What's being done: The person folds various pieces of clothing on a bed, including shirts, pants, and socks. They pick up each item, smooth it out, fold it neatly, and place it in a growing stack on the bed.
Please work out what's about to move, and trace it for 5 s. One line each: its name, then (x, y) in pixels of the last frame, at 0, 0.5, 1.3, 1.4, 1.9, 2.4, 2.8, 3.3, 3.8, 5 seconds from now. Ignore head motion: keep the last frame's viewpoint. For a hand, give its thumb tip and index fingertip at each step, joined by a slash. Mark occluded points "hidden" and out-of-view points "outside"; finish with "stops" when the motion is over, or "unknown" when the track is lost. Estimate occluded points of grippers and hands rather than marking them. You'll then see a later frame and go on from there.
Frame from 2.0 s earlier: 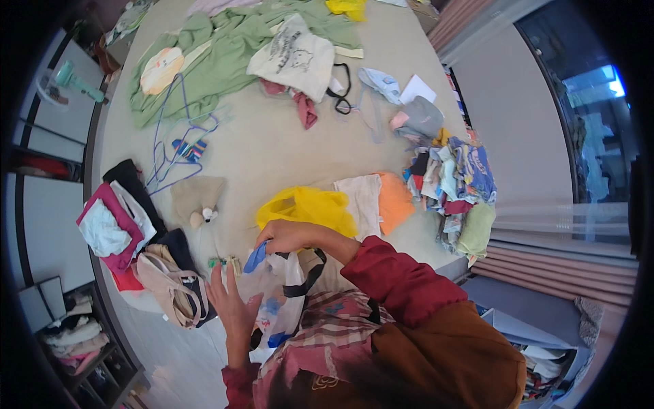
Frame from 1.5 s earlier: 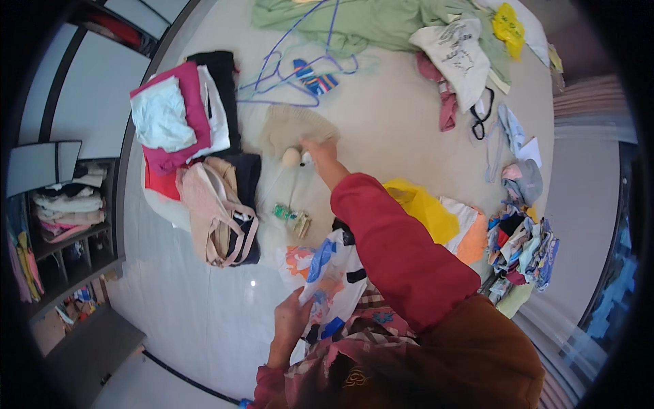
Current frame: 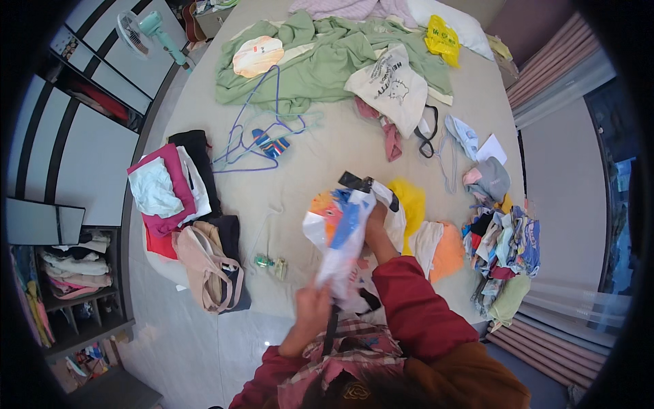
white plastic bag with blue and orange print: (343, 237) (315, 250) (309, 210) (309, 199) (316, 181) (326, 168) (323, 183) (305, 214) (296, 195) (265, 186)
beige hat with pompoms: (323, 264) (324, 225) (333, 198) (331, 192) (341, 166) (353, 154) (359, 169) (331, 186) (330, 178) hidden
blue striped socks: (271, 144) (280, 133) (433, 173) (439, 180) (439, 163) (375, 205) (342, 202) (302, 199) (302, 182) hidden
small light blue garment: (462, 135) (462, 135) (462, 135) (462, 135) (457, 131) (354, 190) hidden hidden hidden hidden
pink and white garment: (384, 128) (384, 128) (384, 128) (384, 128) (384, 128) (384, 128) (384, 128) (367, 119) (396, 151) (320, 308)
Hello Kitty tote bag: (390, 87) (390, 87) (390, 87) (390, 87) (390, 87) (390, 87) (390, 87) (390, 87) (388, 108) (381, 210)
left hand: (329, 282)/(329, 275) (286, 269)/(284, 271) (282, 207)/(271, 207) (274, 194)/(257, 194) (291, 192)/(271, 193) (301, 186)/(294, 186) (310, 215)/(305, 202) (275, 236)/(265, 233) (244, 196)/(242, 183) (273, 311)/(276, 289)
right hand: (352, 208)/(356, 206) (265, 153)/(268, 149) (448, 166)/(444, 164) (450, 163)/(448, 162) (450, 140)/(456, 127) (350, 179)/(340, 180) (290, 186)/(297, 183) (370, 135)/(380, 122) (415, 158)/(408, 142) (372, 338)/(366, 333)

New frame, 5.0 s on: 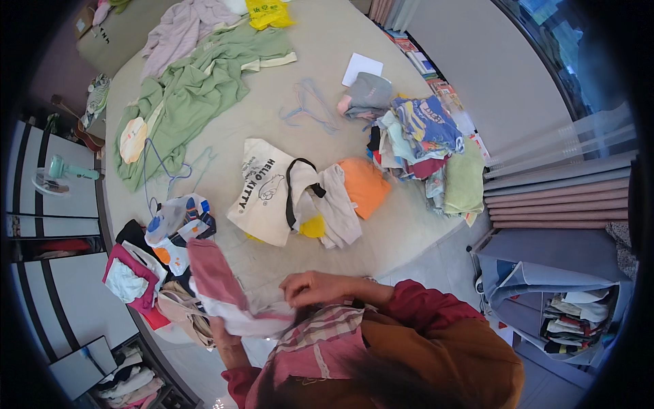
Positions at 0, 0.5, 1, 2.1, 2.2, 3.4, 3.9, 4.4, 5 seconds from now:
pink and white garment: (230, 297) (288, 292) (293, 281) (301, 271) (295, 268) (292, 256) (269, 257) (270, 262) (279, 213)
pale beige folded garment: (337, 209) (335, 208) (329, 208) (361, 180) (355, 178) (366, 218) stops
left hand: (217, 316)/(217, 298) (286, 302)/(281, 296) (289, 299)/(286, 287) (294, 291)/(289, 279) (288, 285)/(284, 272) (279, 259)/(286, 245) (225, 276)/(224, 264) (217, 266)/(222, 261) (308, 233)/(298, 215)
right hand: (297, 303)/(292, 300) (341, 206)/(348, 193) (328, 213)/(326, 192) (365, 186)/(359, 162) (358, 185)/(354, 160) (298, 258)/(291, 243) (308, 228)/(301, 216) (309, 236)/(304, 233) (442, 206)/(437, 200)

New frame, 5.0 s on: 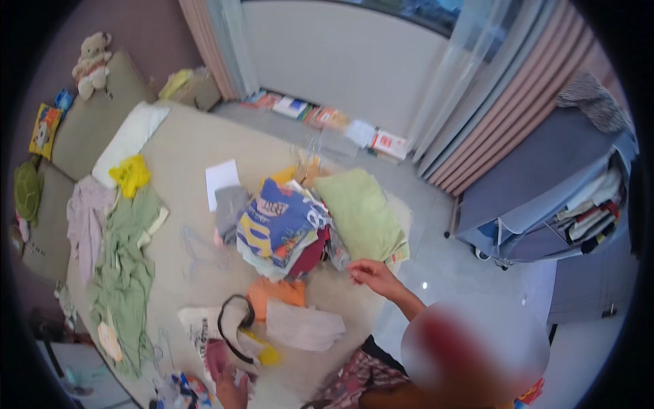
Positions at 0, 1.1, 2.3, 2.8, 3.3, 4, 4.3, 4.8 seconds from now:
pink and white garment: (225, 366) (271, 391) (271, 391) (271, 391) (271, 391) (271, 391) hidden hidden
stack of folded colorful clothes: (283, 229) (283, 229) (283, 229) (272, 224) (261, 226) (212, 280) (258, 272) (283, 248)
left hand: (246, 378)/(231, 367) (304, 311)/(301, 303) (309, 239)/(281, 207) (252, 220)/(239, 215) (235, 218)/(231, 221) (201, 324)/(187, 312) (223, 335)/(203, 315) (232, 272)/(243, 227)
right hand: (354, 278)/(348, 274) (382, 320)/(376, 317) (315, 272)/(311, 268) (320, 244)/(311, 235) unknown

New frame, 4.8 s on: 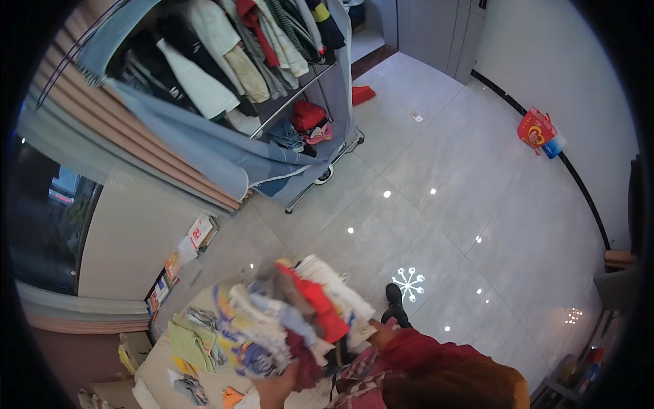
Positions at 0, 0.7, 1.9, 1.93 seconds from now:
stack of folded colorful clothes: (291, 319) (286, 291) outside outside
left hand: (299, 360)/(269, 342) (298, 306)/(280, 262) outside outside
right hand: (357, 329)/(349, 320) (342, 280)/(334, 272) outside/(301, 400) outside/(315, 406)

